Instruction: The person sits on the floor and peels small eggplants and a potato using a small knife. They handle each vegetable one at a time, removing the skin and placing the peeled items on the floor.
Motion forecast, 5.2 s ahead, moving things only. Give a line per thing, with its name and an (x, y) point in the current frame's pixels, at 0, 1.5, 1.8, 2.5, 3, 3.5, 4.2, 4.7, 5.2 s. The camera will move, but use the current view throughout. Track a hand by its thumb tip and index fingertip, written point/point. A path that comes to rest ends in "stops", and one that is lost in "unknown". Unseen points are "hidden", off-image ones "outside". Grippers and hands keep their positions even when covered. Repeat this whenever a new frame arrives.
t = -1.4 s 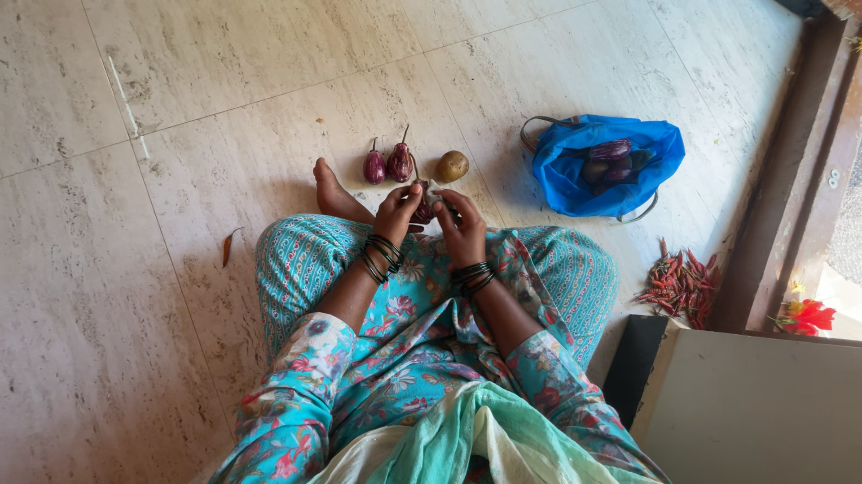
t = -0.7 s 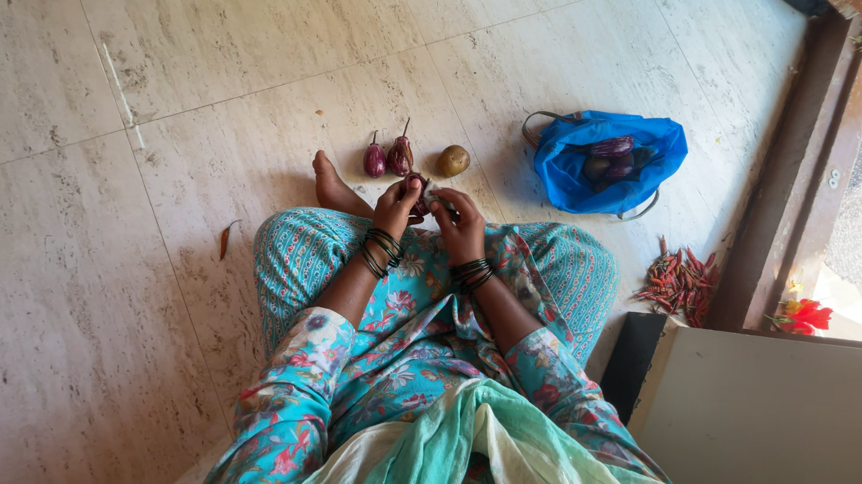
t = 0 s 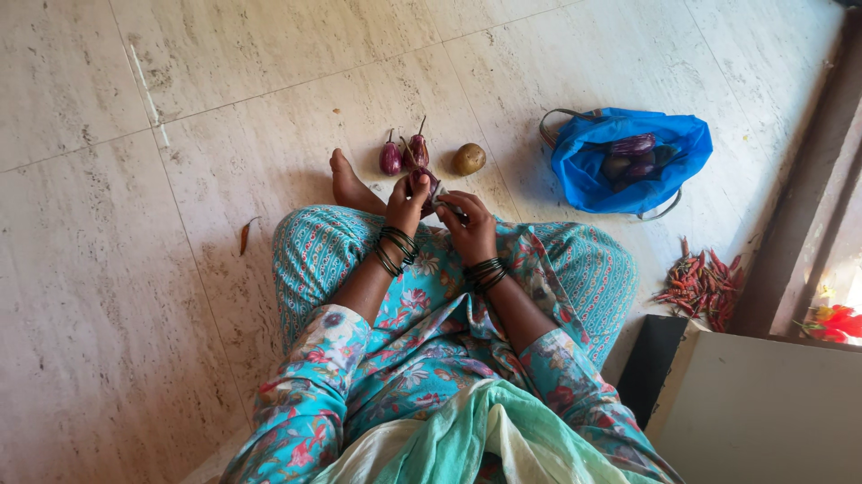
striped purple eggplant: (424, 190) (437, 187) (429, 189) (428, 189) (447, 200) (426, 184) (448, 203) (445, 196) (430, 191)
small grey scraper: (439, 199) (455, 191) (444, 192) (442, 188) (459, 182) (441, 192) (464, 189) (459, 193) (446, 200)
left hand: (426, 174)/(427, 180) (436, 181)/(435, 169) (431, 176)/(434, 177) (427, 176)/(426, 170) (448, 183)/(451, 180) (425, 176)/(427, 167) (450, 187)/(445, 178) (442, 185)/(445, 186) (425, 178)/(427, 175)
right hand: (440, 209)/(442, 196) (460, 196)/(460, 184) (450, 203)/(451, 187) (444, 210)/(444, 192) (465, 195)/(463, 182) (447, 206)/(447, 189) (466, 194)/(463, 182) (462, 201)/(461, 188) (452, 206)/(453, 192)

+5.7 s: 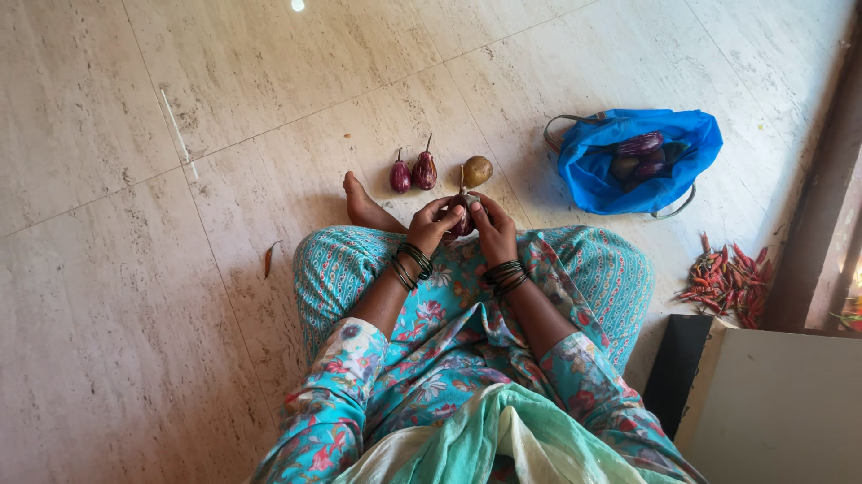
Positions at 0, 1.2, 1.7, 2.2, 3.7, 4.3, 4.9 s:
striped purple eggplant: (461, 215) (441, 210) (440, 205) (458, 217) (457, 213) (449, 210) (432, 204)
small grey scraper: (471, 200) (454, 210) (455, 209) (471, 204) (474, 200) (464, 202) (446, 213)
left hand: (458, 209)/(459, 202) (443, 196)/(444, 194) (442, 196)/(440, 192) (465, 211)/(463, 204) (463, 208)/(459, 198) (446, 197)/(446, 197) (431, 193)/(434, 192)
right hand: (475, 205)/(470, 194) (460, 211)/(458, 199) (459, 212)/(459, 199) (473, 205)/(469, 196) (476, 205)/(471, 194) (467, 208)/(464, 196) (451, 218)/(451, 204)

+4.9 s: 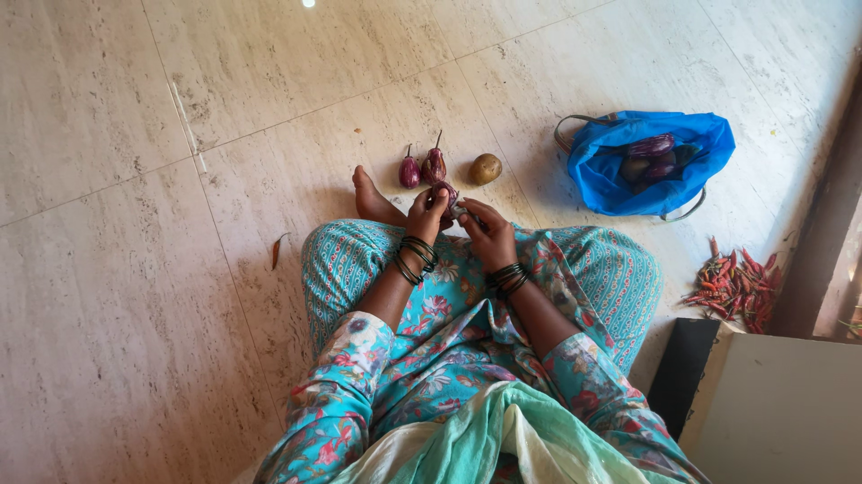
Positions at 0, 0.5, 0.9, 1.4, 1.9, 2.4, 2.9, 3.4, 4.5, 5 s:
striped purple eggplant: (443, 202) (448, 198) (459, 207) (441, 201) (458, 206) (462, 212) (439, 202) (453, 200) (443, 201) (462, 210)
small grey scraper: (458, 211) (466, 202) (476, 203) (454, 211) (473, 199) (473, 201) (455, 207) (471, 199) (459, 209) (478, 201)
left hand: (443, 190)/(446, 190) (445, 190)/(443, 179) (461, 195)/(462, 191) (441, 187)/(443, 185) (457, 202)/(457, 191) (457, 199)/(463, 199) (435, 187)/(436, 184) (454, 195)/(452, 184) (443, 187)/(446, 186) (467, 206)/(466, 195)
right hand: (463, 216)/(463, 202) (472, 207)/(469, 194) (478, 208)/(475, 197) (461, 218)/(461, 203) (476, 205)/(475, 191) (476, 205)/(475, 193) (458, 216)/(458, 201) (473, 206)/(473, 194) (459, 215)/(462, 200) (479, 203)/(478, 194)

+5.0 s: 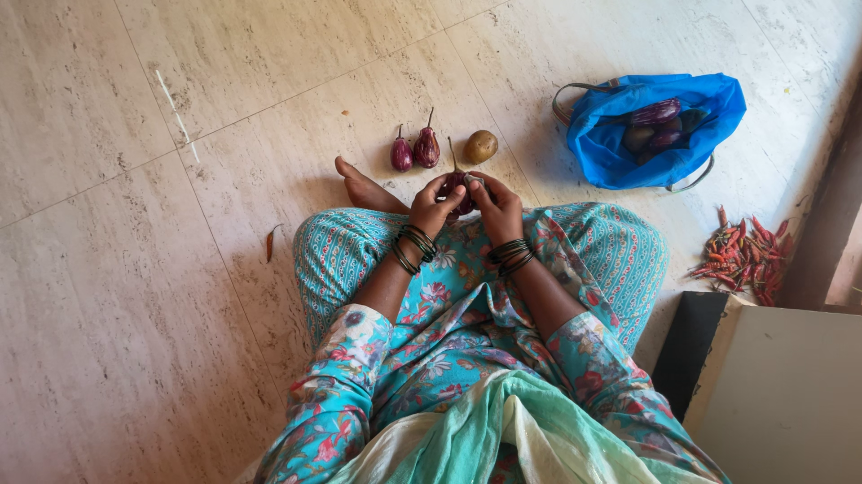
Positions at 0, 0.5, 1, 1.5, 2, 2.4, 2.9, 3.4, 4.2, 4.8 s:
striped purple eggplant: (457, 192) (451, 190) (431, 183) (463, 192) (438, 186) (441, 184) (461, 195) (446, 189) (462, 192) (438, 183)
small grey scraper: (473, 181) (466, 187) (447, 193) (475, 179) (454, 190) (462, 186) (477, 182) (463, 189) (478, 179) (454, 192)
left hand: (462, 187)/(460, 176) (447, 181)/(453, 182) (426, 169)/(427, 162) (463, 183)/(464, 177) (438, 171)/(438, 170) (439, 174)/(435, 165) (469, 192)/(467, 182) (453, 177)/(451, 175) (463, 184)/(463, 177) (436, 173)/(433, 173)
right hand: (474, 184)/(472, 175) (465, 191)/(466, 176) (450, 201)/(450, 184) (476, 181)/(471, 171) (455, 198)/(456, 179) (462, 191)/(460, 176) (477, 185)/(472, 174) (465, 192)/(465, 177) (479, 183)/(474, 172) (455, 197)/(455, 182)

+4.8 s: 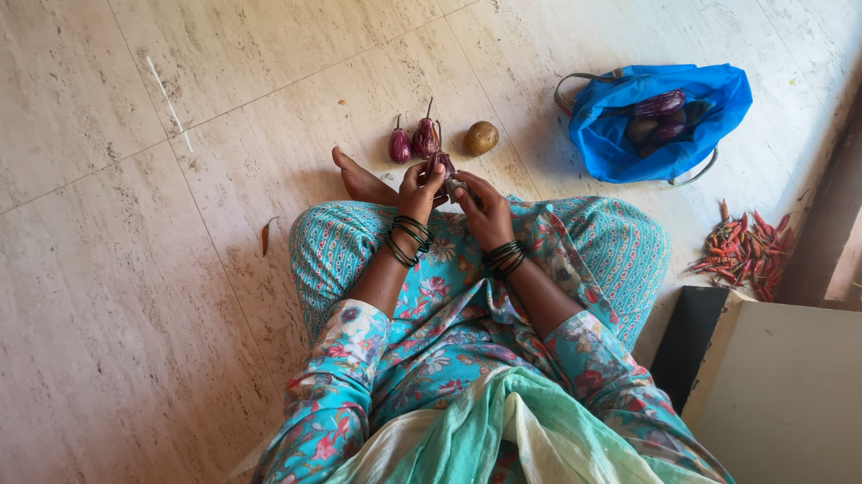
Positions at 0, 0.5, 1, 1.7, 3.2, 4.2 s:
striped purple eggplant: (440, 176) (451, 175) (459, 181) (444, 176) (427, 165) (408, 115)
small grey scraper: (457, 186) (470, 176) (480, 175) (459, 186) (451, 194) (433, 214)
left hand: (438, 166)/(436, 166) (448, 171)/(448, 163) (460, 175)/(459, 174) (446, 168)/(446, 163) (434, 162)/(422, 152) (423, 120)/(404, 105)
right hand: (457, 191)/(458, 175) (469, 184)/(470, 168) (477, 180)/(476, 167) (461, 192)/(463, 172) (452, 202)/(455, 182) (436, 223)/(433, 202)

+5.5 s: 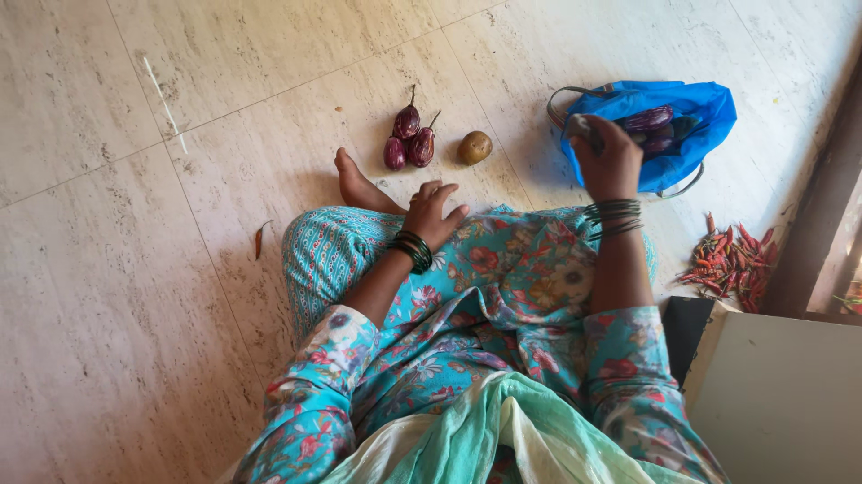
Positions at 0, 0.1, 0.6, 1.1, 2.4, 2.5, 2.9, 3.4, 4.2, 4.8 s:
dark purple eggplant: (656, 145) hidden hidden hidden (456, 193) (462, 198) (426, 175) (450, 194) stops
small grey scraper: (578, 126) hidden hidden hidden (512, 167) (500, 168) (431, 198) (456, 180) stops
left hand: (465, 209)/(454, 185) (465, 217)/(456, 197) (482, 222)/(475, 205) (482, 225)/(478, 205) (450, 179)/(458, 179) (459, 185)/(466, 183) (419, 168)/(427, 162) (450, 185)/(456, 175) (447, 179)/(454, 170) (442, 177)/(452, 174)
right hand: (576, 138)/(586, 117) (608, 126)/(615, 119) (633, 123)/(646, 126) (634, 154)/(671, 137) (503, 173)/(506, 156) (493, 172)/(495, 156) (426, 211)/(429, 176) (461, 176)/(459, 161) (454, 181)/(458, 165) (454, 185)/(457, 170)

